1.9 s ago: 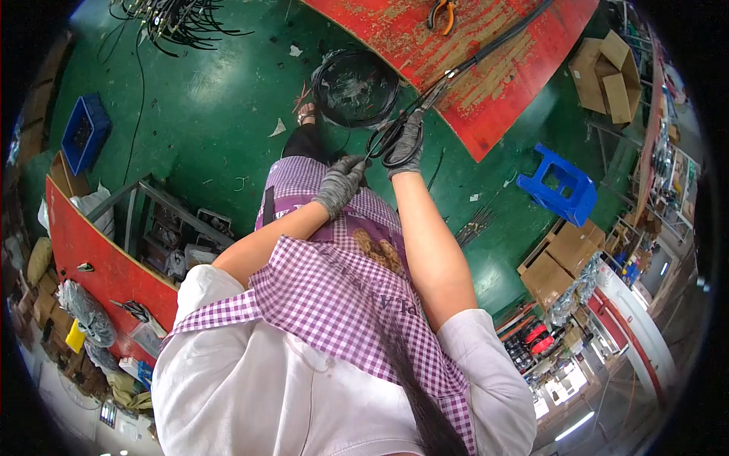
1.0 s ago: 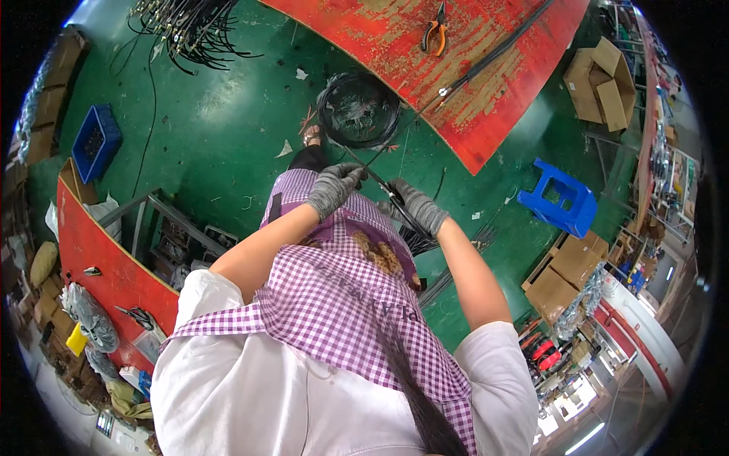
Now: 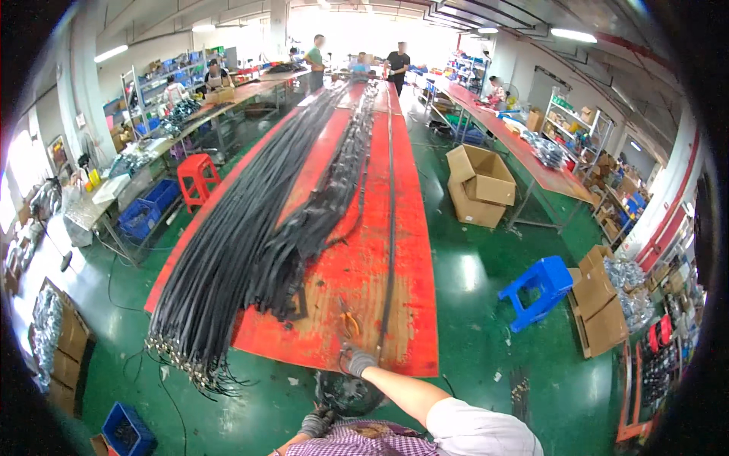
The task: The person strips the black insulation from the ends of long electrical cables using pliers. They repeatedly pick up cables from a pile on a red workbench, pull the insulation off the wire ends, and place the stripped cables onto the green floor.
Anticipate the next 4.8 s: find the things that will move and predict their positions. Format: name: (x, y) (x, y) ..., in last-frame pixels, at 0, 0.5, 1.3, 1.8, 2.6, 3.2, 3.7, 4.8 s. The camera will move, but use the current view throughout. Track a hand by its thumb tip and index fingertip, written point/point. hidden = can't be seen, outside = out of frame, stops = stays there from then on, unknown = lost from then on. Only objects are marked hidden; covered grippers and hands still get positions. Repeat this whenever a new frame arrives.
large black-handled scissors: (345, 340) (328, 329) stops
long black sleeved cable: (392, 205) (392, 205) (411, 194) (423, 189) (199, 210) (181, 232) (172, 244) (181, 292)
left hand: (330, 413)/(330, 412) (326, 356)/(327, 355) (388, 308)/(384, 311) (370, 306)/(373, 312) (173, 253)/(180, 262) (179, 314)/(182, 318) (184, 333)/(187, 333) (196, 375)/(191, 364)
right hand: (344, 360)/(346, 353) (339, 368)/(330, 363) (419, 390)/(415, 390) (400, 388)/(399, 390) (328, 384)/(327, 376) (335, 386)/(335, 381) (330, 381)/(334, 379) (332, 377)/(338, 375)

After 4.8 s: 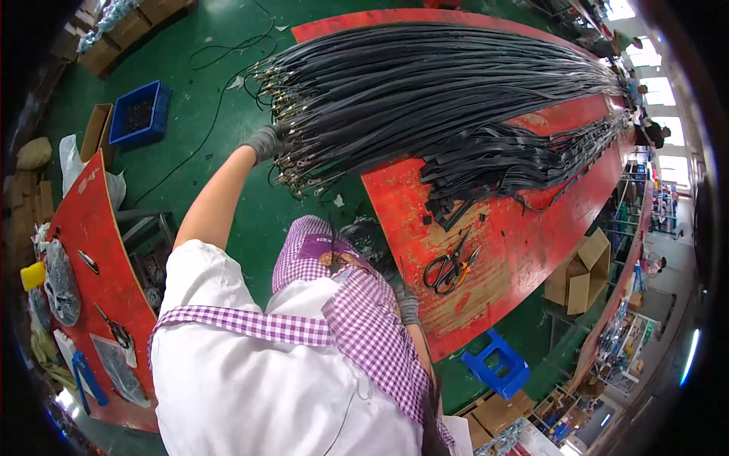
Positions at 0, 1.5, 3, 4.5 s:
left hand: (285, 147)/(291, 131) (398, 353)/(401, 351) (422, 204)/(424, 197) (419, 208)/(422, 202)
right hand: (396, 289)/(398, 287) (358, 340)/(353, 329) (512, 217)/(507, 226) (551, 171)/(553, 176)

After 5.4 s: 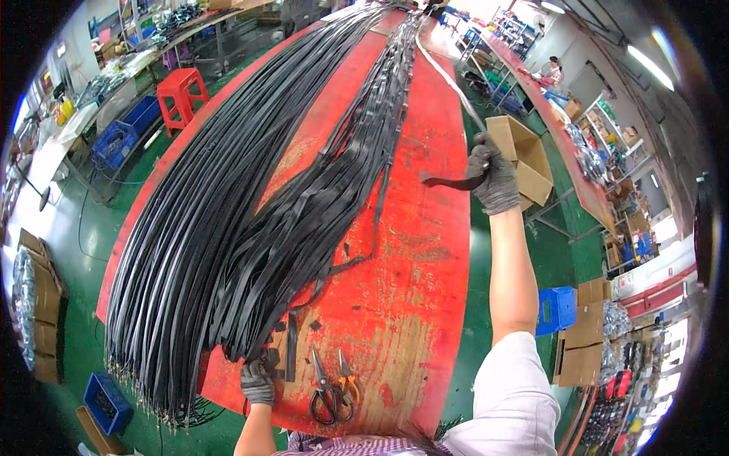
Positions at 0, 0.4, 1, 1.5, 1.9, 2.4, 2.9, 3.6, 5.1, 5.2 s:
long flat black sleeve: (458, 93) (437, 167) (424, 257) (445, 240) stops
black cable with ring terminal: hidden hidden hidden hidden hidden hidden hidden outside (436, 423) (443, 425)
left hand: (262, 368)/(258, 363) (261, 364)/(257, 359) (266, 425)/(271, 423) outside outside outside outside/(447, 455) (428, 440)/(428, 439) (450, 404)/(448, 401) (455, 408)/(451, 406)
right hand: (487, 146)/(477, 144) (438, 266)/(433, 270) (397, 377)/(392, 388) (375, 441)/(374, 435) outside outside outside outside (468, 431)/(470, 431) (470, 433)/(470, 432)

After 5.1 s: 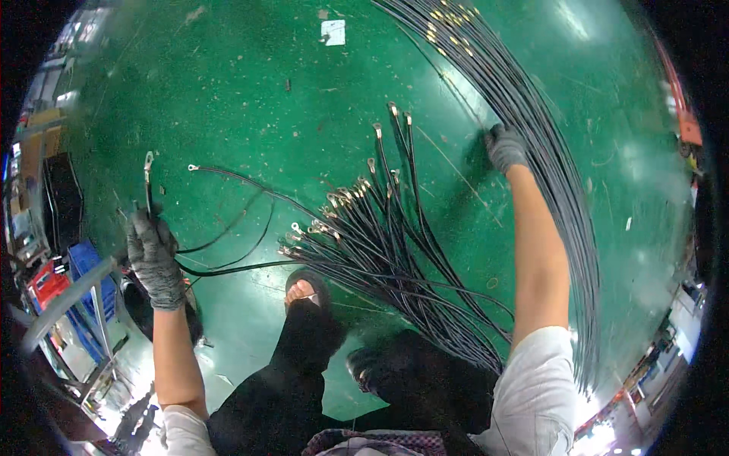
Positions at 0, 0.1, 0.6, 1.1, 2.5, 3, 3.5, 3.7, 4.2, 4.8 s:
black cable with ring terminal: (233, 269) (220, 279) hidden hidden hidden hidden hidden hidden hidden hidden

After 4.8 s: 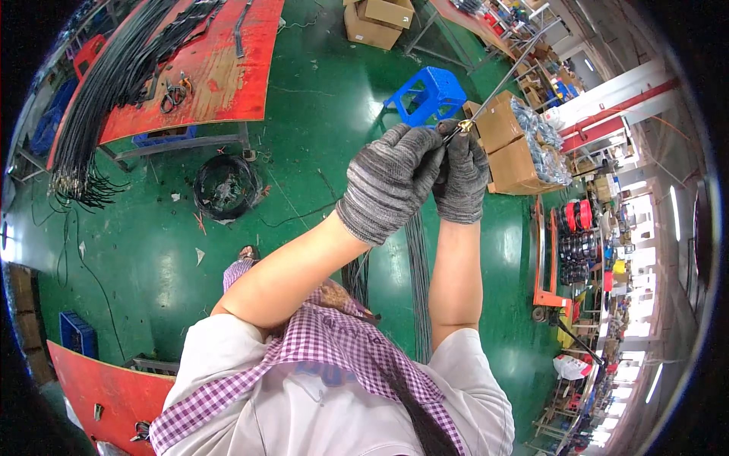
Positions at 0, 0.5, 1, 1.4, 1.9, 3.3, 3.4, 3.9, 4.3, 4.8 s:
black cable with ring terminal: (442, 142) (423, 155) (396, 121) (310, 95) (221, 141) (188, 99) (185, 91) (154, 49) (212, 179) (233, 193)
thin gray cable with brass fitting: (450, 148) (423, 177) (406, 123) (316, 97) (228, 85) (187, 90) (187, 89) (159, 46) (215, 178) (236, 199)
left hand: (436, 153)/(431, 143) (429, 153)/(420, 155) (400, 125)/(400, 119) (314, 96)/(310, 90) (230, 77)/(233, 72) (171, 39)/(175, 43) (163, 37)/(167, 40) outside outside (276, 52)/(277, 59)
right hand: (463, 134)/(440, 127) (447, 136)/(427, 136) (416, 108)/(398, 105) (326, 81)/(305, 79) (229, 68)/(228, 73) (212, 162)/(216, 150) (217, 157)/(223, 137) (187, 134)/(202, 126) (291, 286)/(294, 293) (270, 247)/(273, 247)

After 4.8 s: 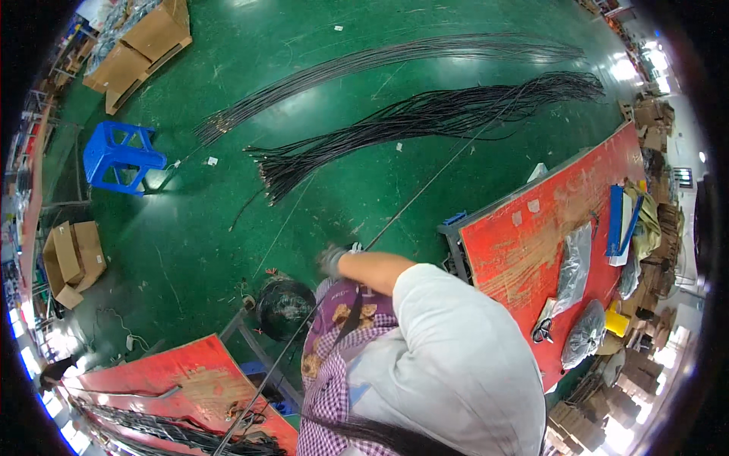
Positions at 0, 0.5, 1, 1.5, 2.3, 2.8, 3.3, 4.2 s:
black cable with ring terminal: (298, 331) (316, 298) (70, 177) (286, 347) (309, 394) (293, 396) (291, 403) (296, 403)
thin gray cable with brass fitting: (302, 325) (322, 286) (66, 190) (286, 347) (295, 400) (283, 396) (281, 402) (283, 410)
thin green pull wire: hidden hidden hidden hidden (223, 408) (223, 408) (227, 387) (228, 408)
left hand: (164, 373)/(168, 367) (186, 376)/(189, 371) (193, 380)/(196, 375) (222, 400)/(224, 394) (271, 420)/(269, 415) (276, 403)/(274, 400) (271, 406)/(269, 400) (275, 415)/(275, 411)
right hand: (330, 270)/(328, 265) (376, 209)/(379, 202) (157, 19)/(174, 16) (342, 243)/(343, 230) outside (232, 397)/(230, 387) (226, 377)/(224, 368) (240, 399)/(237, 396)

